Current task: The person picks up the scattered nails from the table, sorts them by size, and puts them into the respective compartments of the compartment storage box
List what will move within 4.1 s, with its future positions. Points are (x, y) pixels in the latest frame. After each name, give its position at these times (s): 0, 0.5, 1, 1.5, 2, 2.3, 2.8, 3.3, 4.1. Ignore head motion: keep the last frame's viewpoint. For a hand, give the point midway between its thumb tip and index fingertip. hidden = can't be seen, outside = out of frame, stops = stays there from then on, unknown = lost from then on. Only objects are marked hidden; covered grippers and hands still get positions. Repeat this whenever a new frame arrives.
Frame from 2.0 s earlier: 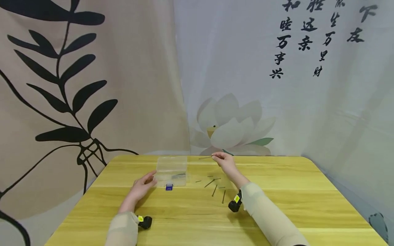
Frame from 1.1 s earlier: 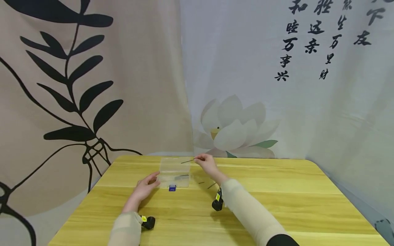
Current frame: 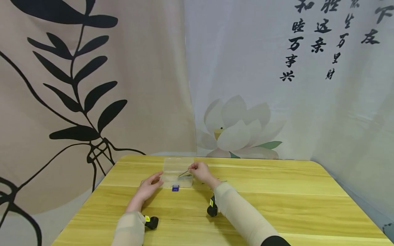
right hand: (185, 170) (185, 174) (189, 173) (209, 173) (225, 182) (227, 188) (228, 194) (230, 198) (231, 197)

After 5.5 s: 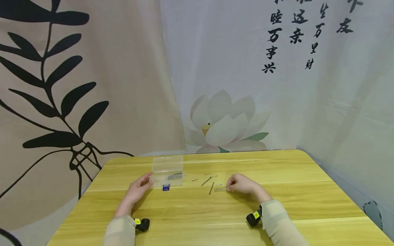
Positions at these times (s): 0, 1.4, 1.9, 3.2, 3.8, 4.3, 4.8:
long dark nail: (221, 191) (221, 171) (208, 169) (179, 164) (172, 165) (168, 168) (166, 171)
right hand: (224, 188) (224, 172) (210, 169) (181, 163) (175, 164) (171, 167) (170, 170)

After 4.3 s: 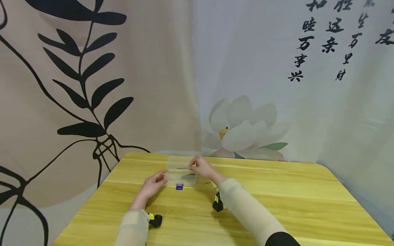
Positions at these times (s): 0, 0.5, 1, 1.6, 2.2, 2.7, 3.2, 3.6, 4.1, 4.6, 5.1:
long dark nail: (220, 186) (220, 186) (220, 186) (220, 186) (220, 186) (220, 186) (221, 186) (220, 185) (224, 187) (226, 172) (227, 160)
right hand: (186, 168) (184, 171) (183, 173) (195, 171) (221, 179) (220, 181) (221, 181) (221, 181) (223, 181) (226, 167) (227, 156)

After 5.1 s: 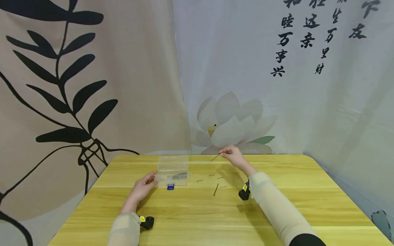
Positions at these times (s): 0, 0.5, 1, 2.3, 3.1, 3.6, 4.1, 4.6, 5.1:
long dark nail: (215, 157) (215, 154) (214, 151) (185, 165) (181, 172) (177, 175) hidden hidden hidden
right hand: (216, 154) (216, 150) (215, 148) (186, 162) (182, 169) (178, 171) (191, 170) (214, 177) (216, 181)

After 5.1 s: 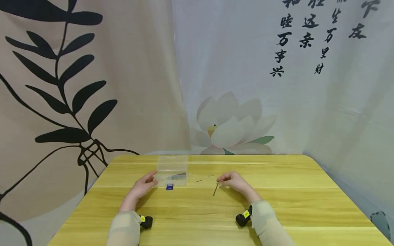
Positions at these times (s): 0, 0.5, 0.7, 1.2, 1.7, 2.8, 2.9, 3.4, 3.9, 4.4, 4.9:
long dark nail: (215, 190) (215, 190) (217, 191) (215, 191) (216, 188) (216, 184) (217, 184) (215, 178) (207, 167) (195, 161) (186, 164)
right hand: (215, 181) (214, 185) (215, 187) (215, 188) (217, 185) (218, 182) (217, 181) (216, 176) (208, 165) (197, 159) (187, 161)

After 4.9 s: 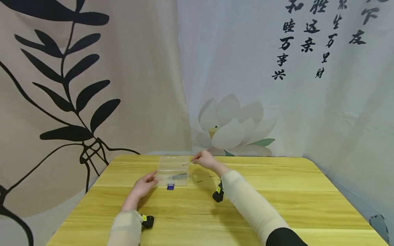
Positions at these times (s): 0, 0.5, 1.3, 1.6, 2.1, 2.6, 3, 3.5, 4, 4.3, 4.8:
long dark nail: (187, 164) (179, 169) (176, 175) hidden hidden hidden hidden hidden hidden hidden hidden
right hand: (188, 162) (180, 167) (178, 170) (184, 167) (205, 166) (218, 171) (219, 175) stops

